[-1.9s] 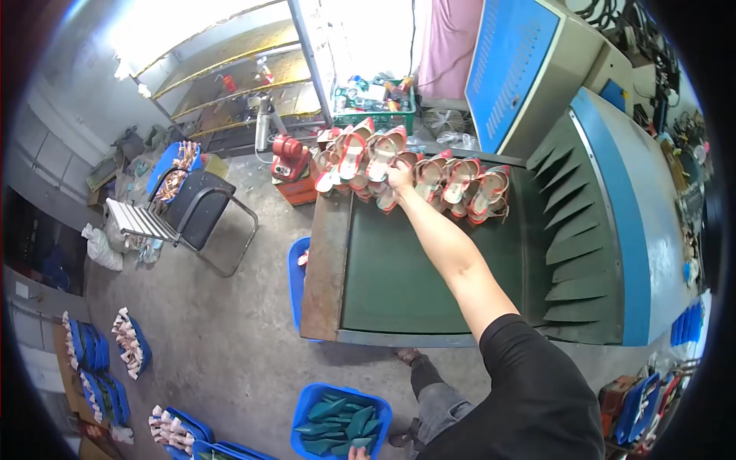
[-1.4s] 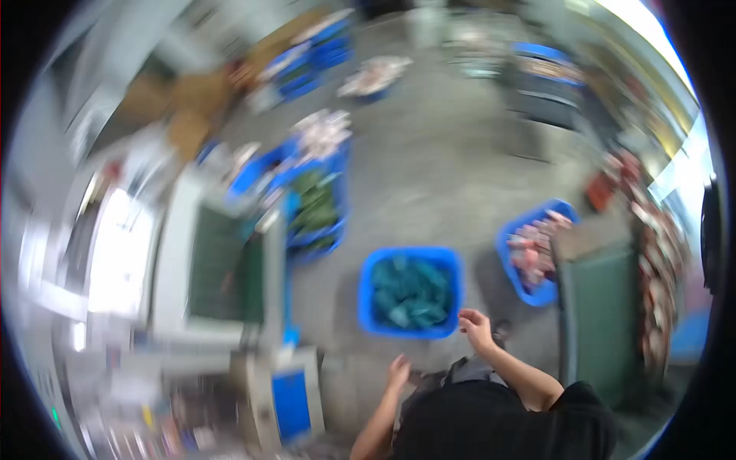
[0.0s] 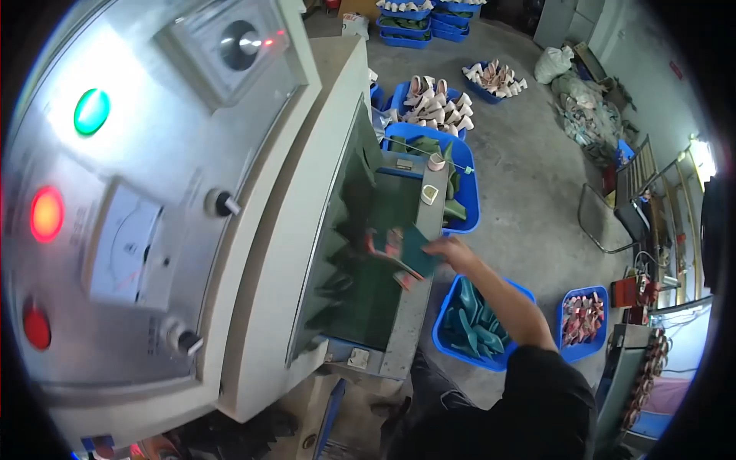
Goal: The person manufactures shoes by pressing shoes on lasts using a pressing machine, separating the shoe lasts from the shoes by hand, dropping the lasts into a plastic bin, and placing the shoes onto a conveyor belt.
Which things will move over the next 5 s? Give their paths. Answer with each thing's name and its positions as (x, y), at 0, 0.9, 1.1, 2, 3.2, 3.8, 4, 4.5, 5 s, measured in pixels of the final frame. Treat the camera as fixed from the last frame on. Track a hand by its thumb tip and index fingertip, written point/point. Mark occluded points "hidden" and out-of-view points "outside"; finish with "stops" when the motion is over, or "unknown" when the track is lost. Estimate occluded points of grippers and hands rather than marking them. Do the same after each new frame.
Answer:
floral high-heeled shoe: hidden outside outside outside (531, 390) (648, 387) (661, 388) (662, 382) hidden
teal plastic shoe last: hidden outside outside outside (543, 346) hidden hidden hidden hidden
floral high-heeled shoe: (393, 253) outside stops
teal plastic shoe last: (412, 250) outside stops
left hand: (177, 456)/(160, 459) outside outside outside (529, 367)/(523, 363) (612, 359)/(603, 356) (605, 372)/(600, 369) (598, 386)/(591, 379) outside
right hand: (443, 260)/(436, 260) outside outside outside (525, 383)/(520, 378) (638, 396)/(638, 392) (655, 389)/(656, 388) (635, 372)/(635, 371) (528, 400)/(519, 389)

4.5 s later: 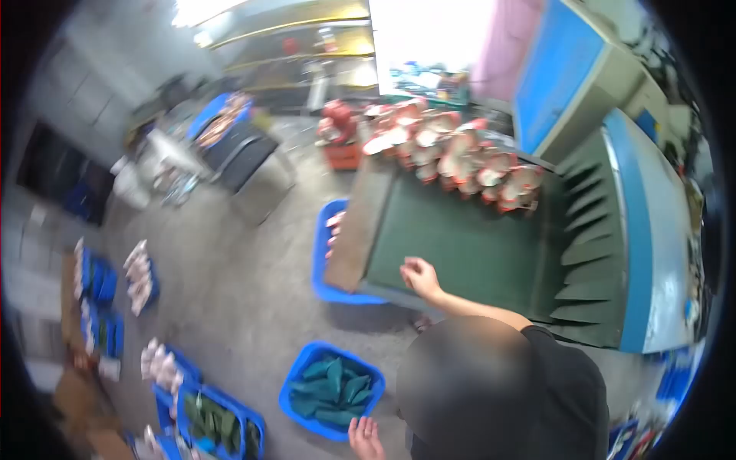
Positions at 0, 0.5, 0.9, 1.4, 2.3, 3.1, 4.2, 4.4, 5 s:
floral high-heeled shoe: hidden hidden hidden hidden hidden hidden outside outside (321, 459)
teal plastic shoe last: hidden hidden hidden hidden hidden hidden (335, 458) (321, 443) hidden
left hand: (360, 425)/(354, 419) outside outside unknown
right hand: (404, 271)/(404, 263) outside outside outside unknown

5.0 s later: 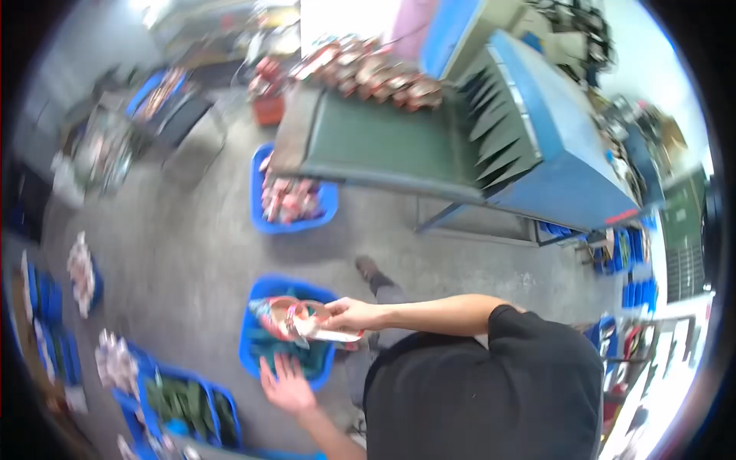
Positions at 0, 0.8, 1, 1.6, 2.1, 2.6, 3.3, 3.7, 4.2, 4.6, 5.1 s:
floral high-heeled shoe: (299, 320) (392, 66) stops
teal plastic shoe last: outside outside outside outside outside outside outside outside outside outside (367, 406)
left hand: (261, 373)/(265, 356) (333, 249)/(323, 251) (357, 289)/(343, 290) outside outside outside outside outside outside outside outside
right hand: (326, 318)/(320, 318) (386, 108)/(385, 106) (349, 218)/(346, 217) outside outside outside outside unknown

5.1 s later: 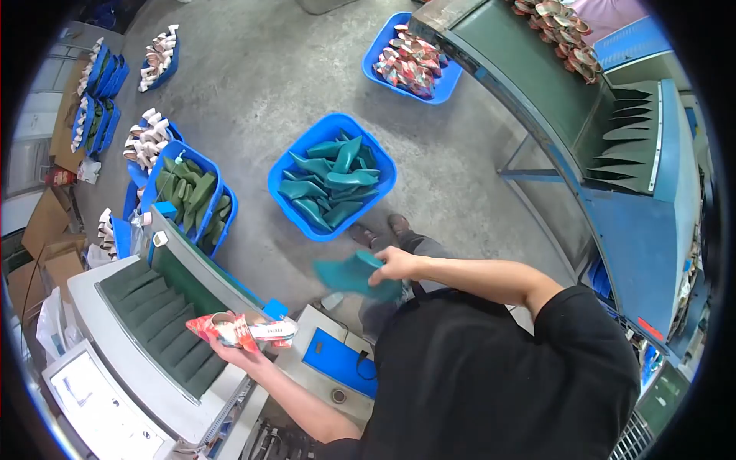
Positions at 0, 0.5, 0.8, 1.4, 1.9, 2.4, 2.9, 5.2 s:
floral high-heeled shoe: (241, 331) (266, 285) (297, 216) (598, 46) (592, 29) hidden hidden hidden
teal plastic shoe last: (357, 275) (337, 175) (337, 175) hidden hidden hidden hidden hidden
left hand: (211, 332)/(215, 315) (236, 284)/(247, 270) (264, 217)/(285, 198) (399, 135)/(397, 140) (423, 161)/(408, 160) (408, 325)/(401, 321) (390, 376)/(389, 373) unknown
right hand: (372, 282)/(369, 271) (347, 227)/(348, 217) (334, 220)/(328, 218) (590, 53)/(590, 50) (521, 55)/(519, 54) (364, 265)/(358, 263) (152, 432)/(154, 429) unknown

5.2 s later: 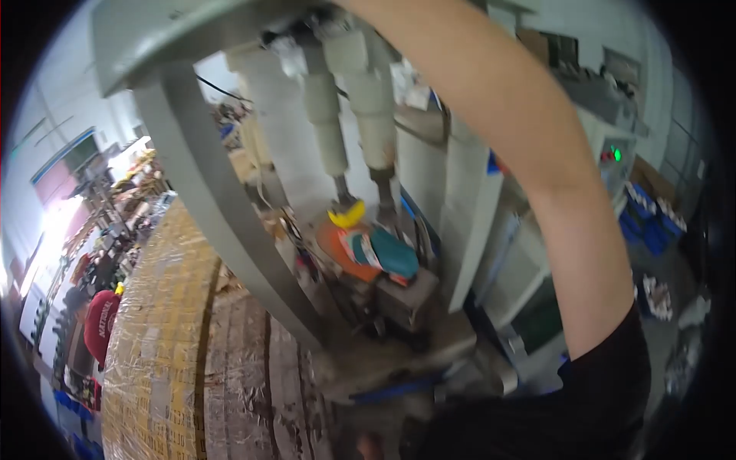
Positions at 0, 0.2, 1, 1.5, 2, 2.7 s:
floral high-heeled shoe: (368, 251) (368, 251) (403, 328) (533, 420) (565, 395) (578, 427)
teal plastic shoe last: (390, 253) (390, 253) (447, 332) (562, 437) outside (598, 443)

